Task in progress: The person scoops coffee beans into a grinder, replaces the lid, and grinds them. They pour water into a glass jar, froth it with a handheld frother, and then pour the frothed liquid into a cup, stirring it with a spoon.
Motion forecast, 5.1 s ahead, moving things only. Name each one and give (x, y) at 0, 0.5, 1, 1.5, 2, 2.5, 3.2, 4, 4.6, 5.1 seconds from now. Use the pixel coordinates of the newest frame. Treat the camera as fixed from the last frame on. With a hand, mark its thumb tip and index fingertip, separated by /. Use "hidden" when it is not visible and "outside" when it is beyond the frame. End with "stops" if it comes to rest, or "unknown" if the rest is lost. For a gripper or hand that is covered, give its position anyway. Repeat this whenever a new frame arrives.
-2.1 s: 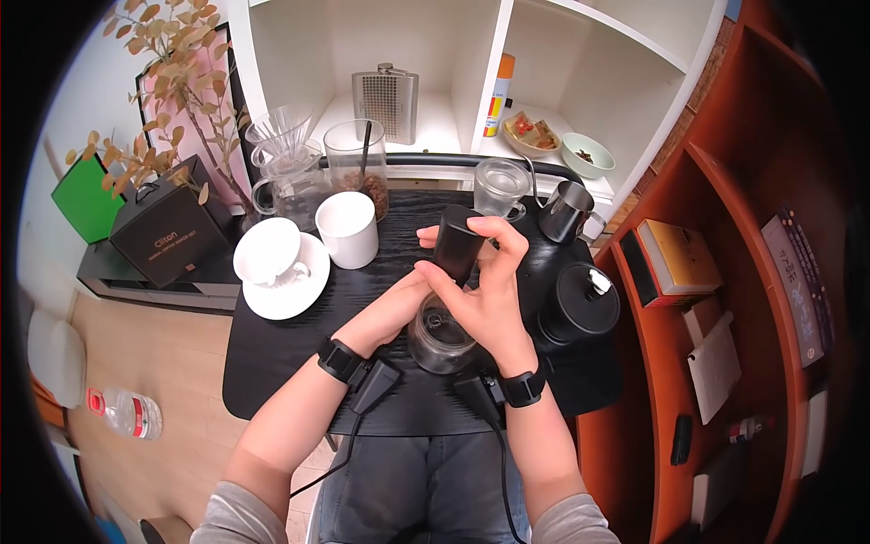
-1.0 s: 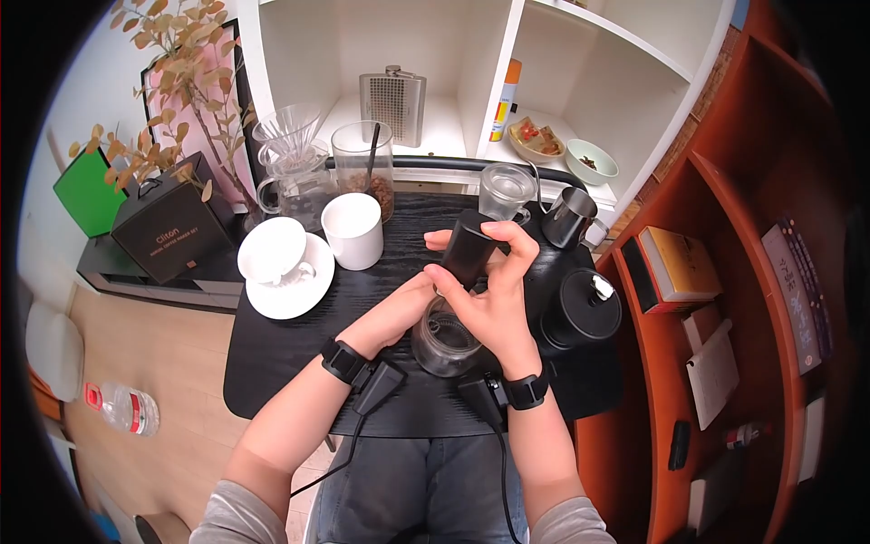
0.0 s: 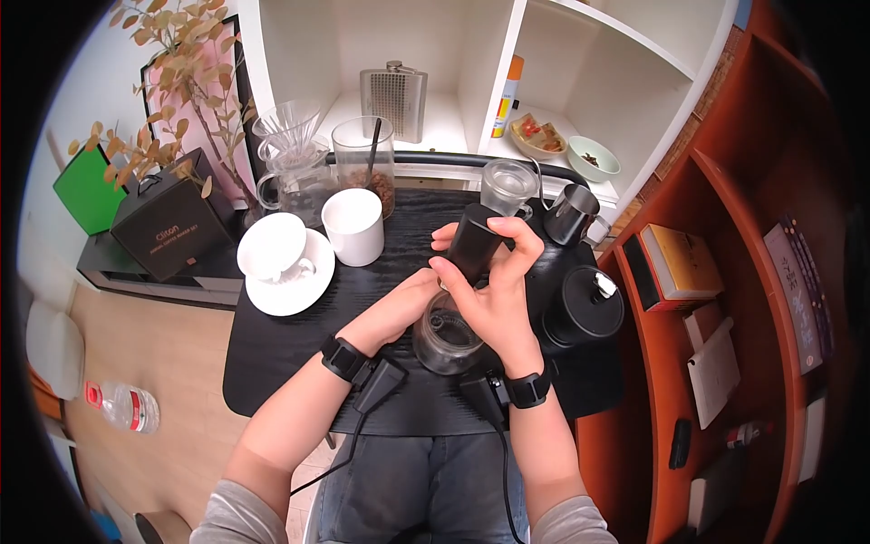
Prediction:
black handheld milk frother: (472, 248) (463, 247) (455, 249) (459, 251) (465, 246) (457, 251) (464, 248) (466, 246) (455, 255) (488, 252)
left hand: (456, 271)/(474, 269) (454, 271)/(472, 263) (456, 268)/(468, 248) (459, 271)/(471, 261) (454, 269)/(471, 267) (456, 273)/(469, 262) (454, 271)/(468, 259) (454, 267)/(471, 263) (456, 274)/(471, 264) (459, 269)/(480, 283)
right hand: (438, 261)/(488, 221) (432, 267)/(477, 213) (427, 272)/(463, 205) (433, 267)/(457, 213) (435, 266)/(481, 210) (432, 267)/(450, 214) (430, 267)/(479, 206) (434, 265)/(479, 221) (428, 275)/(448, 215) (444, 260)/(505, 234)

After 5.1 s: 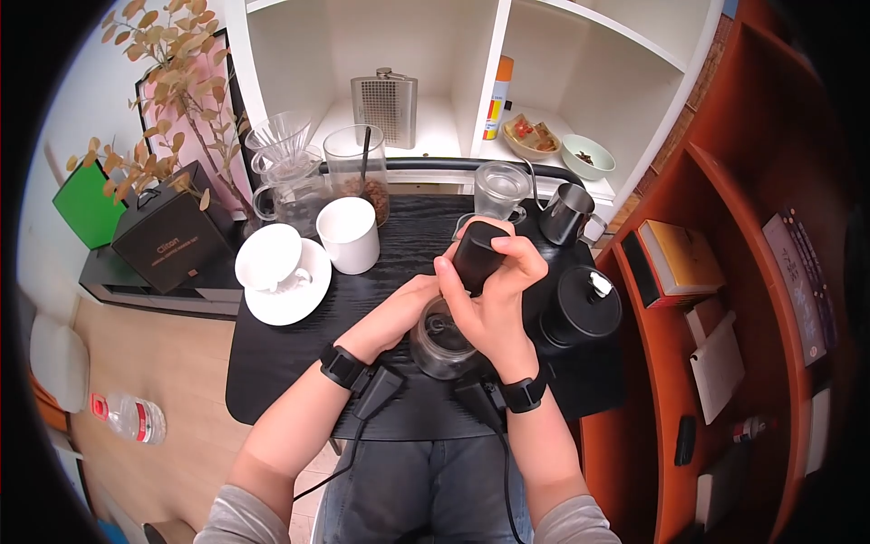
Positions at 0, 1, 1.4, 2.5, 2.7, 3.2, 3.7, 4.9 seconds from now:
black handheld milk frother: (477, 257) (468, 256) (462, 255) (439, 262) (444, 256) (445, 257) (431, 263) (438, 260)
left hand: (452, 274)/(475, 287) (451, 279)/(466, 274) (446, 274)/(468, 277) (447, 276)/(464, 267) (448, 274)/(467, 269) (447, 280)/(466, 275) (449, 279)/(465, 273) (447, 279)/(464, 266)
right hand: (434, 266)/(493, 238) (441, 260)/(487, 231) (435, 268)/(477, 218) (422, 277)/(433, 228) (428, 272)/(450, 231) (419, 276)/(460, 216) (415, 284)/(426, 218) (417, 286)/(463, 202)

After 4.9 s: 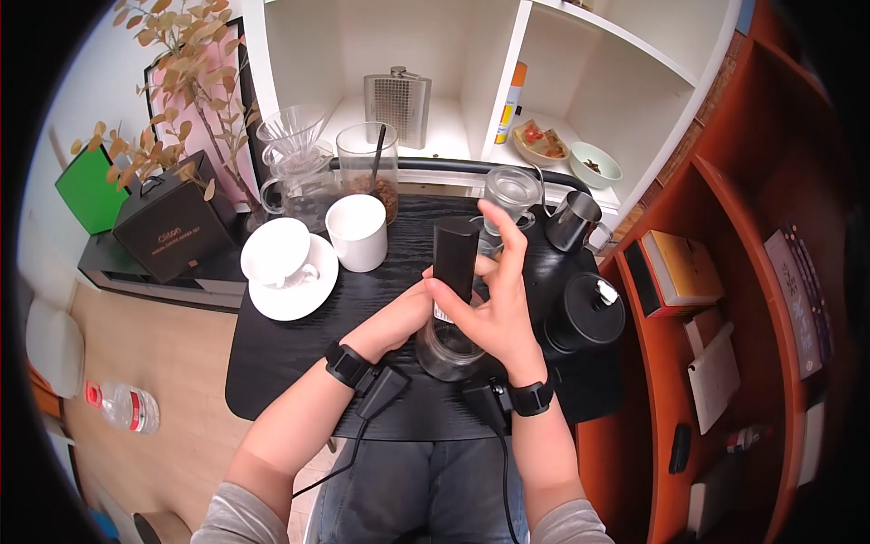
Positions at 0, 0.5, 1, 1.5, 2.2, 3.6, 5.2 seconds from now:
black handheld milk frother: (454, 262) (479, 256) (543, 251) (540, 390) (538, 430) (521, 441) (665, 345)
left hand: (458, 281)/(473, 269) (458, 277)/(479, 292) (467, 288)/(483, 310) stops
right hand: (432, 287)/(482, 206) (449, 275)/(473, 214) (532, 237)/(572, 200) (582, 384)/(600, 353) (548, 441)/(561, 419) (536, 441)/(549, 419) (644, 340)/(657, 322)

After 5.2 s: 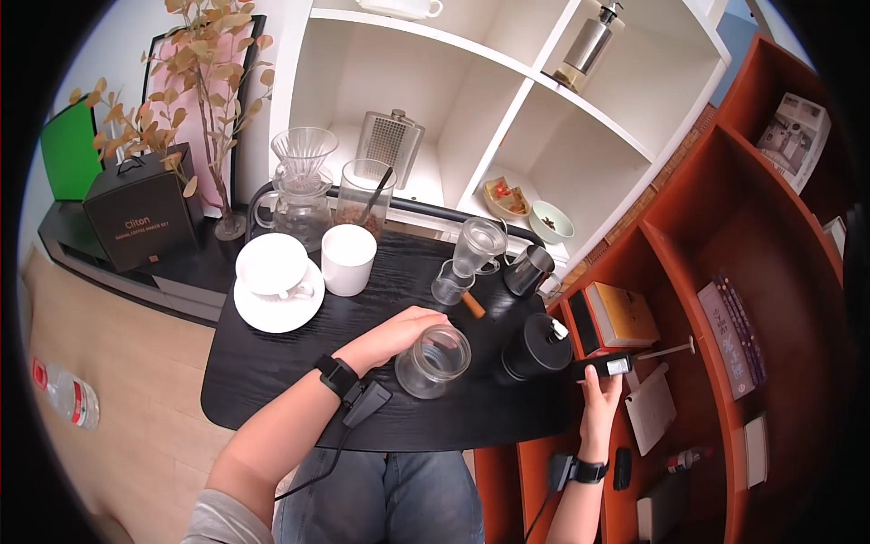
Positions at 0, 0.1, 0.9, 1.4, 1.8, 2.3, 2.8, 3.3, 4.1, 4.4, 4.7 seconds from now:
black handheld milk frother: (609, 366) (603, 349) (545, 304) stops
white cylindrical cup: (348, 260) (348, 260) (348, 260) (348, 260) (348, 260) (348, 260) (348, 260) (359, 256) (367, 265) (393, 280) (409, 284)
left hand: (445, 316)/(455, 338) (446, 319)/(455, 339) (445, 317)/(455, 338) (445, 316)/(456, 338) (447, 318)/(456, 338) (445, 317)/(457, 336) (418, 288)/(430, 287) (373, 259)/(361, 222) (390, 274)/(348, 222) (415, 296)/(381, 234) (428, 303)/(387, 239)
right hand: (589, 367)/(600, 354) (583, 354)/(591, 341) (539, 314)/(532, 306) (540, 329)/(540, 310) (605, 361)/(604, 352) (480, 394)/(499, 355) (409, 398)/(467, 343) unknown

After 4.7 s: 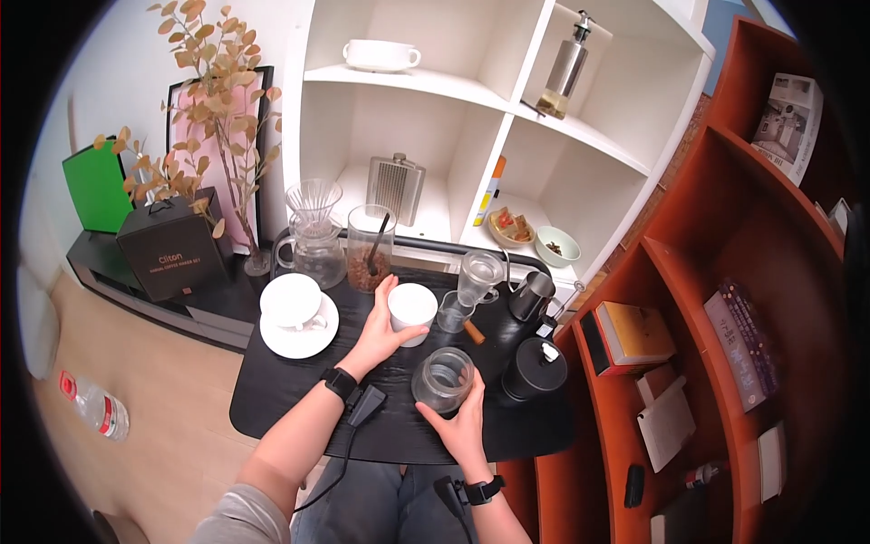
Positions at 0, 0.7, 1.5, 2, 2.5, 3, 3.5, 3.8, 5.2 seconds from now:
clear glass jar: (443, 379) (443, 381) (442, 379) (442, 380) (443, 379) (445, 382) (447, 385) (463, 399) (474, 400)
glass carafe with ribbed dripper: (315, 235) (315, 235) (315, 235) (317, 235) (312, 232) (274, 193) (287, 242) (379, 341) (387, 364)
left hand: (427, 331)/(389, 276) (413, 357)/(372, 317) (270, 224)/(264, 226) (298, 227)/(291, 247) (299, 222)/(281, 241) (256, 187)/(244, 205) (247, 249)/(249, 231) (337, 341)/(350, 331) (347, 421)/(338, 401)

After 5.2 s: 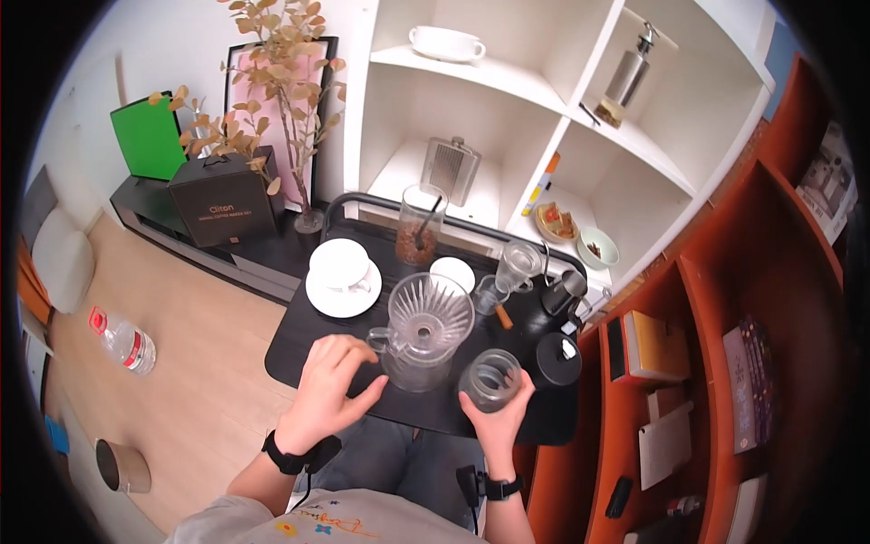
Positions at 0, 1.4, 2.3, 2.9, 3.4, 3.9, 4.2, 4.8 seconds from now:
clear glass jar: (491, 381) (482, 272) (458, 281) (498, 261) (447, 271) (486, 264) (458, 256) (459, 252)
left hand: (377, 381)/(372, 362) (294, 505)/(308, 515) (388, 355)/(378, 345) (388, 354)/(378, 344) (388, 356)/(379, 343) (387, 355)/(378, 345) (388, 358)/(379, 343) (375, 360)/(368, 343)
right hand: (462, 396)/(517, 370) (480, 308)/(510, 234) (481, 315)/(455, 252) (520, 293)/(480, 238) (480, 297)/(428, 255) (510, 287)/(462, 254) (486, 277)/(437, 257) (484, 275)/(434, 264)

